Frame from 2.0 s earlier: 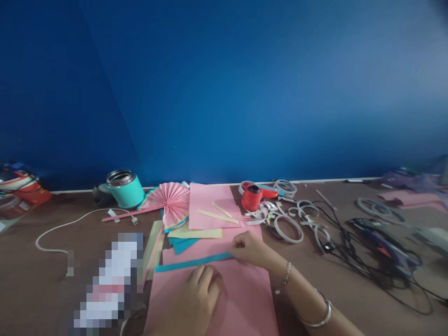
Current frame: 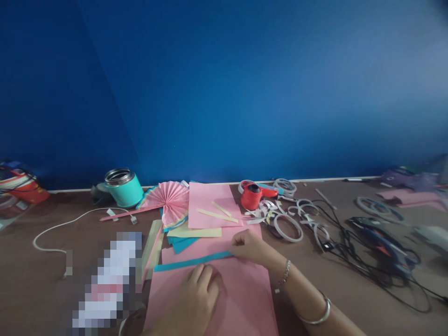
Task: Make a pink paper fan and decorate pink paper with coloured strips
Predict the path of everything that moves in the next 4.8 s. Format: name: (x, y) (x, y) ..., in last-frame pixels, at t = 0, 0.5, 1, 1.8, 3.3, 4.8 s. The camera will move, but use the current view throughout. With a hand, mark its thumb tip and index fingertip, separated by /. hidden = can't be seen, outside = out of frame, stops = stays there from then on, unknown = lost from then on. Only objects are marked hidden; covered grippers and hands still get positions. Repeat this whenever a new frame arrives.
long blue paper strip: (193, 262) (192, 262) (192, 262) (192, 262) (194, 262) (195, 281)
large pink paper sheet: (221, 299) (221, 299) (221, 299) (221, 299) (221, 301) (228, 293)
left hand: (211, 296)/(217, 286) (211, 297)/(218, 285) (212, 296)/(218, 286) (215, 294)/(219, 287) (212, 293)/(219, 286) (218, 241)/(223, 231)
right hand: (233, 251)/(237, 256) (233, 251)/(236, 255) (233, 252)/(236, 256) (233, 252)/(236, 256) (237, 253)/(250, 253) (239, 239)/(239, 243)

